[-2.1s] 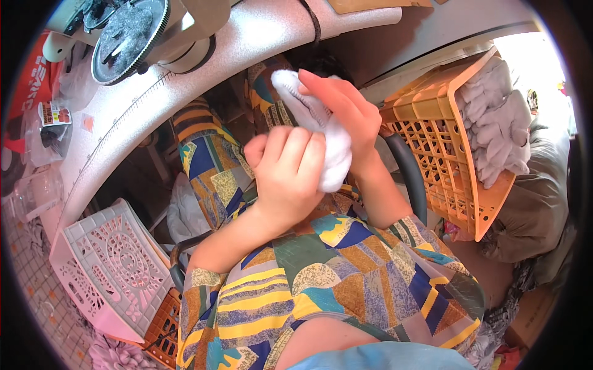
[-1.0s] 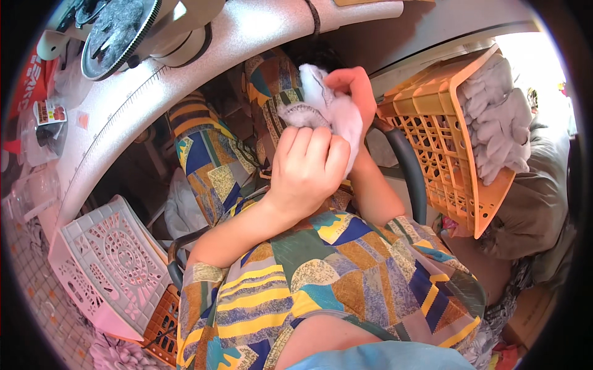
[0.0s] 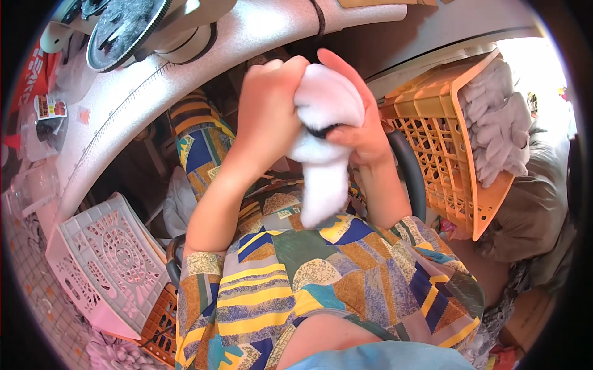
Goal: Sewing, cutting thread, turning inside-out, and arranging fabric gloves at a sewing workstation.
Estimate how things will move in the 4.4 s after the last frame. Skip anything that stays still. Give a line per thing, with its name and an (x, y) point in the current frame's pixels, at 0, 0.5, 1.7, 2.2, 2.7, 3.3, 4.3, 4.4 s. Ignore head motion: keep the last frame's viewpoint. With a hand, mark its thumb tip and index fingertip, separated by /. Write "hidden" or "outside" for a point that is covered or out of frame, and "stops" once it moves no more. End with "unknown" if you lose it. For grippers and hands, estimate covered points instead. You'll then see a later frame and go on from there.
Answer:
white fleece glove: (326, 134) (341, 104) (354, 108) (508, 140) (493, 88) hidden (506, 92) (506, 92)
left hand: (307, 94)/(301, 82) (327, 120)/(324, 114) (333, 120)/(318, 131) (353, 151)/(345, 141) (337, 161)/(334, 159) (312, 162)/(306, 158) (314, 178)/(309, 171) (304, 180)/(299, 173)
right hand: (325, 138)/(321, 54) (321, 89)/(335, 52) (394, 139)/(405, 78) (520, 146)/(534, 118) (487, 79)/(505, 72) (497, 27)/(499, 32) outside outside

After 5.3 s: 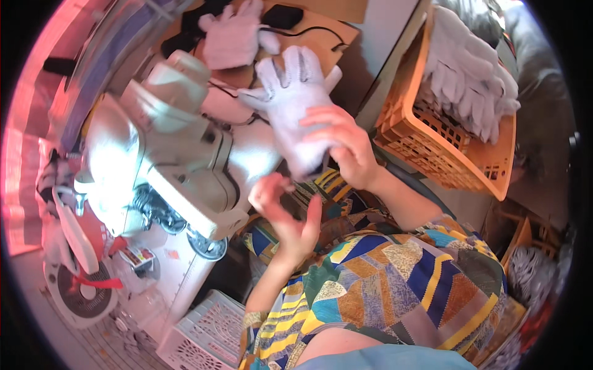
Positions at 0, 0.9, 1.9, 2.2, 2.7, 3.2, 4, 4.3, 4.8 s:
white fleece glove with black lining: (295, 111) (326, 109) (306, 213) (298, 213) (300, 197) (296, 194) (286, 212) (290, 229) (302, 223)
left hand: (316, 197)/(283, 176) (334, 142)/(311, 138) (259, 201)/(287, 181) (295, 238)/(271, 198) (273, 223)/(284, 187) (260, 217)/(280, 176) (256, 235)/(268, 195) (284, 226)/(267, 236) (309, 234)/(298, 234)
right hand: (330, 146)/(312, 142) (348, 102)/(358, 91) (332, 183)/(304, 172) (347, 215)/(307, 180) (347, 185)/(314, 162) (341, 175)/(307, 151) (329, 190)/(291, 168) (290, 209)/(286, 192) (285, 198)/(284, 190)

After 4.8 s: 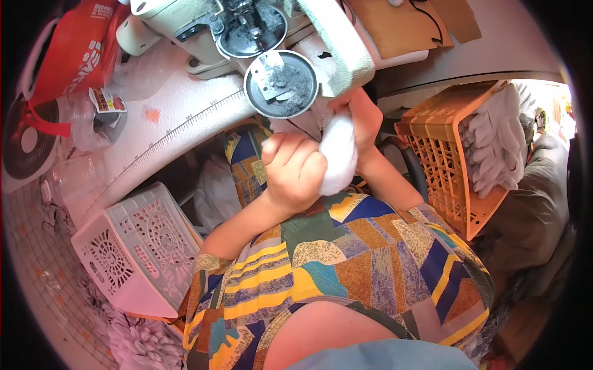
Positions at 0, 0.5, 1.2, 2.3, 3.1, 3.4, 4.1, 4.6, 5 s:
white fleece glove with black lining: (334, 148) (282, 151) (238, 166) (243, 148) (231, 162) (238, 167) (240, 160) (259, 147) (241, 152)
left hand: (325, 165)/(316, 159) (269, 135)/(254, 109) (250, 171)/(232, 169) (250, 171)/(228, 164) (210, 160)/(194, 140) (218, 154)/(210, 141) (239, 153)/(217, 152) (261, 166)/(244, 151) (225, 144)/(220, 125)
right hand: (322, 115)/(329, 106) (290, 167)/(261, 116) (243, 163)/(218, 148) (233, 129)/(229, 109) (231, 169)/(196, 120) (228, 155)/(195, 122) (238, 154)/(209, 133) (235, 124)/(221, 87) (232, 167)/(202, 111)

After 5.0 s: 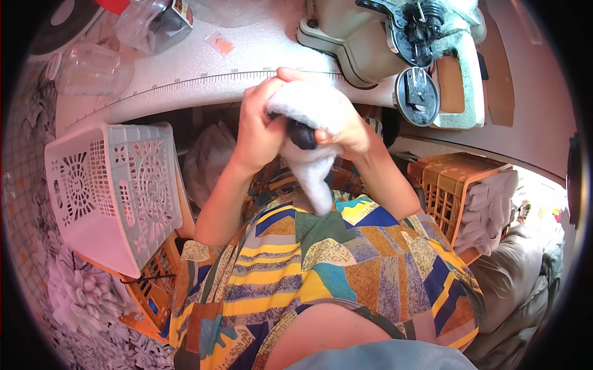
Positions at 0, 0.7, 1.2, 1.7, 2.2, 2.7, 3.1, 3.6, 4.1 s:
white fleece glove with black lining: (308, 129) (313, 123) (295, 95) (315, 109) (317, 150) (313, 150) (315, 151) (303, 135) (321, 145)
left hand: (284, 115)/(293, 95) (312, 134)/(298, 121) (307, 138)/(272, 151) (310, 133)/(318, 117) (300, 152)/(310, 121) (307, 172)/(313, 114) (305, 174)/(317, 120) (297, 142)/(298, 123) (350, 105)/(350, 116)
right hand: (320, 140)/(283, 72) (298, 91)/(315, 55) (325, 94)/(335, 91) (323, 81)/(339, 55) (367, 126)/(326, 108) (351, 112)/(318, 99) (355, 122)/(320, 102) (327, 148)/(328, 102) (355, 180)/(370, 159)

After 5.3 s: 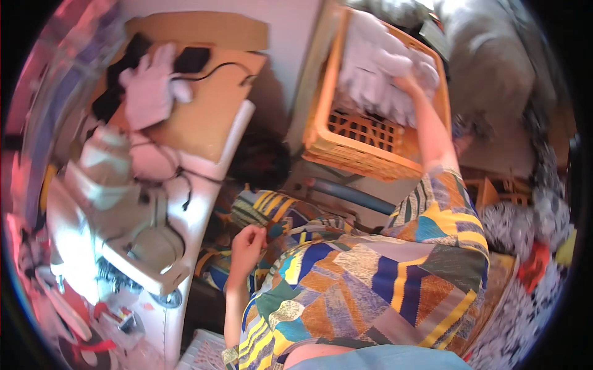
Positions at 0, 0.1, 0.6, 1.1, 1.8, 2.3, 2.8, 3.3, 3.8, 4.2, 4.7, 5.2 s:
white fleece glove with black lining: (412, 72) (417, 68) (448, 90) stops
white fleece glove with black lining: (150, 88) (150, 88) (150, 88) (136, 30) (136, 45) (156, 98) (149, 90) (215, 2) (243, 43) (216, 157) (260, 161) (243, 172)
black cord: (171, 159) (171, 159) (171, 159) (171, 159) (171, 159) (143, 149) (142, 135) (198, 129) (156, 144) stops
left hand: (263, 230)/(264, 238) (260, 233)/(262, 240) (258, 239)/(258, 243) (252, 253)/(252, 255) (263, 248)/(256, 243) (214, 141)/(204, 119) (187, 132)/(178, 117) (197, 145)/(195, 141) (239, 156)/(183, 130) (222, 174)/(211, 163) (271, 207)/(277, 192) (232, 170)/(205, 165)
right hand: (395, 74)/(402, 64) (403, 70)/(405, 67) (179, 105)/(170, 85) outside (130, 1)/(134, 7) (172, 74)/(168, 78) (164, 63)/(158, 69) outside (287, 20)/(279, 12) (263, 161)/(252, 162) (278, 135)/(277, 119) (272, 156)/(271, 141)

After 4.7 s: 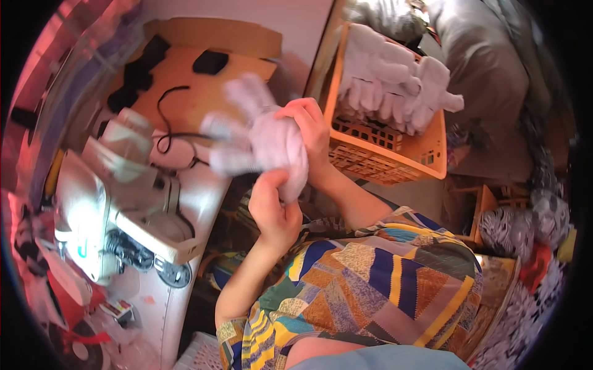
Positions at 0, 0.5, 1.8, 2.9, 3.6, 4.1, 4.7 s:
white fleece glove with black lining: (271, 143) (260, 145) (260, 183) (265, 182) (275, 179) (271, 185) (273, 204)
left hand: (278, 190)/(283, 174) (245, 154)/(224, 147) (256, 202)/(249, 192) (257, 187)/(243, 173) (280, 207)/(268, 200) (272, 205)/(269, 198) (253, 194)/(252, 171)
right hand: (284, 128)/(284, 114) (280, 139)/(280, 123) (284, 181)/(276, 147) (275, 190)/(250, 149) (264, 164)/(264, 149) (264, 176)/(257, 168) (276, 215)/(243, 157)

